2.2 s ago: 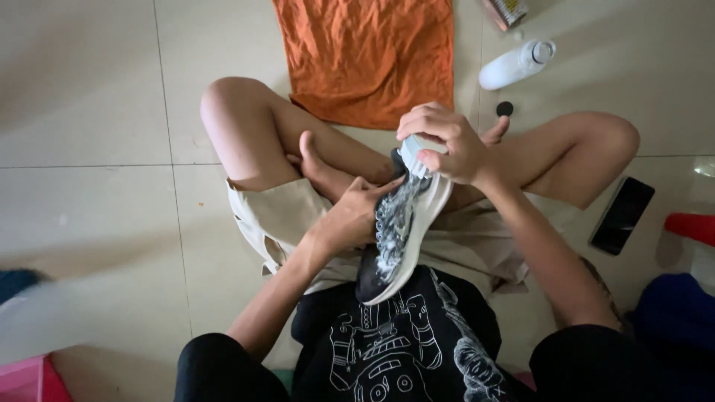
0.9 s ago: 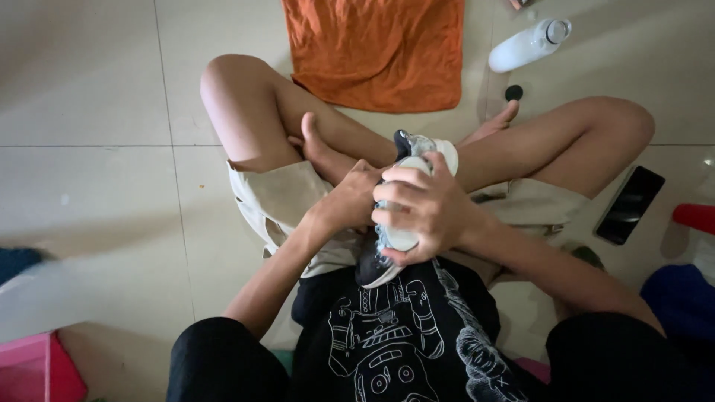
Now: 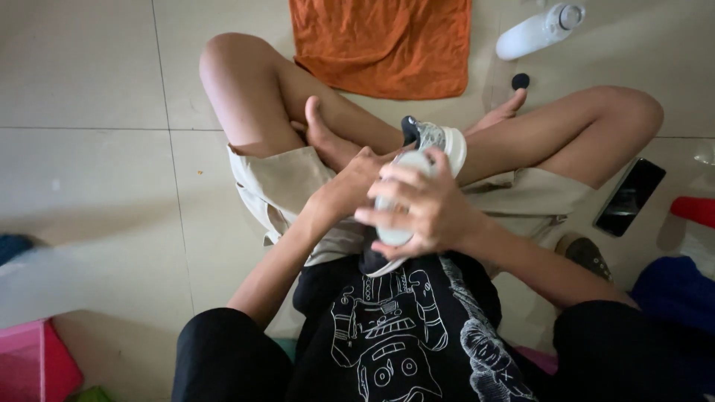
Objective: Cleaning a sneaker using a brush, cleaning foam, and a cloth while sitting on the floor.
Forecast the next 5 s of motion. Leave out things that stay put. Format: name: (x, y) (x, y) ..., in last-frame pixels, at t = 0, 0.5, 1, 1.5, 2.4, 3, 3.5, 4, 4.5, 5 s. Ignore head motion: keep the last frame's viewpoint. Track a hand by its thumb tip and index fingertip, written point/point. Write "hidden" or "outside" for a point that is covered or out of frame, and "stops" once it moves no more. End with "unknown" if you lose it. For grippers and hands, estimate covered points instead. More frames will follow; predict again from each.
black sneaker with white sole: (409, 195) (396, 164) (345, 124) (342, 126) (350, 125) (355, 122) (355, 123) (355, 125) stops
white oval scrub brush: (402, 199) (405, 162) (370, 153) (363, 151) (380, 133) (357, 175) (371, 155) (375, 141) (375, 108) (376, 107)
left hand: (402, 201)/(396, 183) (379, 162)/(378, 143) (330, 117)/(328, 110) (330, 120)/(325, 115) (341, 122)/(338, 111) (349, 118)/(344, 106) (346, 109)/(344, 112) (346, 112)/(343, 113) (346, 121)/(340, 111) (344, 126)/(336, 117)
right hand: (373, 237)/(359, 208) (374, 205)/(364, 171) (355, 200)/(347, 151) (338, 198)/(346, 143) (354, 189)/(368, 155) (336, 227)/(345, 190) (339, 203)/(358, 165) (345, 190)/(368, 156) (353, 159)/(366, 124) (353, 149)/(371, 107)

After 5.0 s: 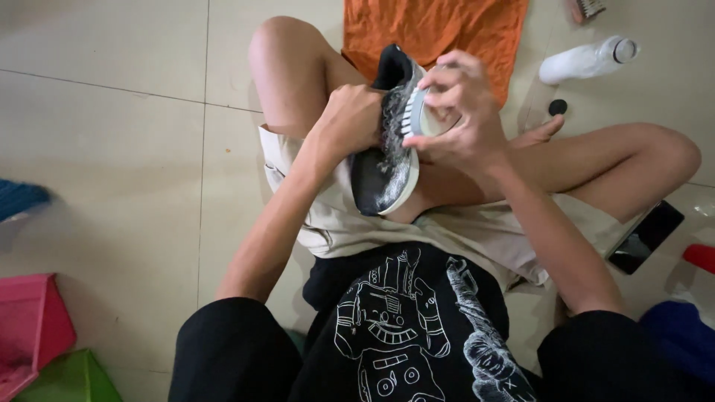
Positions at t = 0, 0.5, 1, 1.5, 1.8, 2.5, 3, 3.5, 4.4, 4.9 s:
black sneaker with white sole: (390, 130) (391, 132) (396, 135) (393, 133) (394, 131) (386, 139) (385, 138) (378, 141) stops
white oval scrub brush: (429, 114) (422, 123) (417, 153) (418, 133) (436, 82) (421, 61) (485, 31) (406, 64) (396, 92) (402, 107)
left hand: (384, 128)/(377, 118) (387, 120)/(382, 120) (390, 116)/(388, 120) (392, 117)/(386, 119) (383, 128)/(378, 116) (368, 136)/(362, 125) (366, 136)/(355, 131) (375, 139)/(356, 134) (372, 140)/(357, 132) (379, 149)/(361, 129)
right hand: (398, 152)/(424, 114) (381, 174)/(398, 149) (388, 202)/(402, 172) (391, 173)/(401, 152) (413, 110)/(427, 78) (406, 65)/(417, 37) (545, 3)/outside (385, 100)/(388, 64) (380, 124)/(383, 91) (382, 143)/(384, 102)

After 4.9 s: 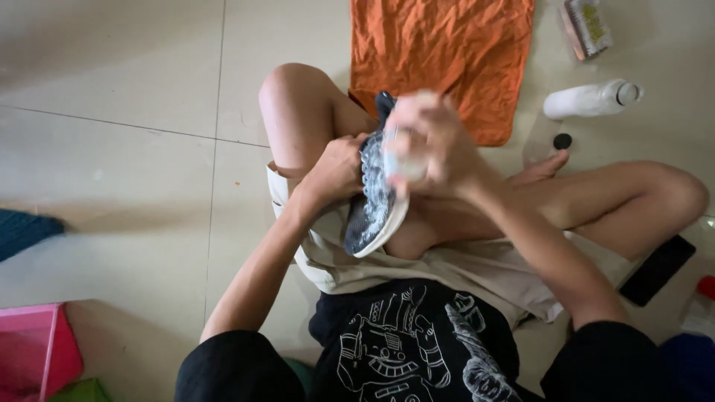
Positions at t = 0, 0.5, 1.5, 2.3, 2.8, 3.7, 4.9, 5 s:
black sneaker with white sole: (380, 176) (382, 176) (385, 174) stops
white oval scrub brush: (407, 150) (389, 166) (389, 186) (396, 166) (389, 180) (388, 120) (390, 185) (412, 136)
left hand: (384, 182)/(366, 162) (382, 180)/(367, 160) (378, 171)/(386, 134) (384, 176)/(368, 160) (385, 176)/(370, 157) (382, 169)/(372, 155) (389, 177)/(364, 167) (390, 182)/(364, 166)
right hand: (387, 185)/(389, 144) (363, 197)/(365, 161) (369, 224)/(369, 194) (373, 214)/(374, 172) (366, 219)/(351, 183) (355, 161)/(350, 123) (368, 229)/(360, 189) (385, 179)/(387, 137)

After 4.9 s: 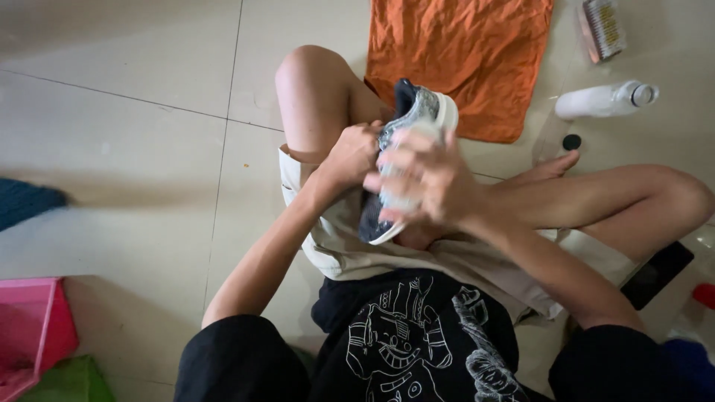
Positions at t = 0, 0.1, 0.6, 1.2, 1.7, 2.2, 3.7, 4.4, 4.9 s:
black sneaker with white sole: (404, 161) (399, 161) (397, 161) (399, 162) (398, 162) (414, 157) (437, 152) stops
white oval scrub brush: (407, 170) (432, 122) (430, 123) (429, 109) (423, 111) (458, 132) (492, 209) (487, 204) (493, 208)
left hand: (400, 167)/(375, 156) (400, 171)/(375, 154) (397, 163)/(373, 152) (400, 163)/(382, 144) (399, 163)/(383, 143) (402, 152)/(392, 142) (434, 127)/(437, 131) (437, 122)/(435, 138) (442, 121)/(440, 139)
right hand: (382, 212)/(376, 172) (402, 164)/(406, 122) (397, 169)/(401, 130) (383, 161)/(382, 134) (387, 156)/(382, 137) (430, 147)/(436, 120) (457, 208)/(476, 193) (473, 212)/(478, 182) (480, 220)/(483, 193)

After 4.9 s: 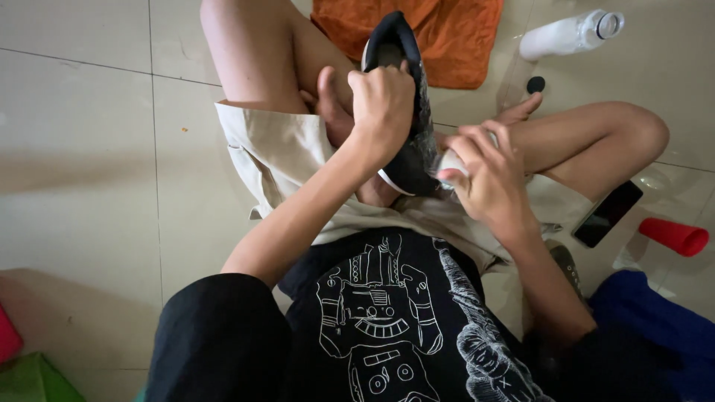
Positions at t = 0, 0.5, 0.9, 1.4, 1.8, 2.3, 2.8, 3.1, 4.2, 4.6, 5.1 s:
black sneaker with white sole: (404, 107) (403, 107) (401, 106) (402, 100) (355, 62) (357, 115) stops
white oval scrub brush: (458, 161) (448, 150) (450, 125) (447, 144) (463, 133) (435, 137) (446, 154) (434, 150) (421, 164) (431, 139) (444, 150)
left hand: (402, 68)/(402, 90) (400, 72)/(401, 92) (400, 70)/(403, 88) (386, 77)/(392, 64) (360, 79)/(332, 10) (387, 127)/(356, 124) (400, 121)/(360, 134) (412, 113)/(395, 136) (418, 82)/(381, 122) (412, 86)/(384, 111) (405, 90)/(376, 115)
right hand: (444, 175)/(448, 146) (426, 167)/(439, 131) (431, 140)/(443, 108) (459, 149)/(453, 118) (506, 125)/(474, 106) (423, 153)/(441, 116) (422, 166)/(450, 130) (403, 182)/(423, 131) (394, 187)/(401, 149) (400, 170)/(411, 126) (441, 155)/(438, 121)

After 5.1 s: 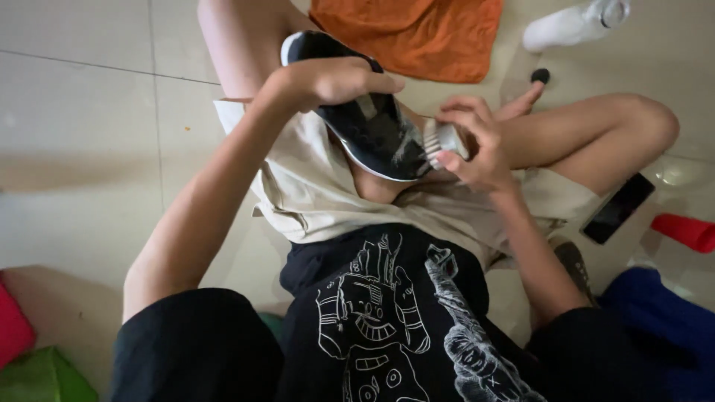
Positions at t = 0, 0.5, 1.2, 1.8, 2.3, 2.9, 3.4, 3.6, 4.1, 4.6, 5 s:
black sneaker with white sole: (360, 107) (348, 104) (353, 103) (355, 100) (360, 101) (359, 104) (355, 98) (354, 96) stops
white oval scrub brush: (445, 143) (402, 181) (422, 175) (412, 176) (389, 203) (428, 151) (425, 153) (431, 147) (408, 168) (406, 148) (401, 149)
left hand: (404, 82)/(376, 109) (403, 83)/(367, 108) (399, 83)/(378, 116) (409, 73)/(364, 90) (409, 67)/(363, 92) (411, 68)/(368, 98) (410, 61)/(379, 103) (410, 60)/(377, 108) (408, 55)/(380, 103) (408, 53)/(386, 104) (403, 52)/(393, 102)
right hand: (441, 148)/(439, 113) (385, 219)/(391, 166) (403, 220)/(407, 165) (391, 211)/(395, 162) (369, 229)/(365, 190) (398, 164)/(412, 135) (391, 175)/(407, 135) (397, 172)/(408, 135) (384, 194)/(387, 160) (383, 187)/(394, 145) (380, 193)/(393, 152)

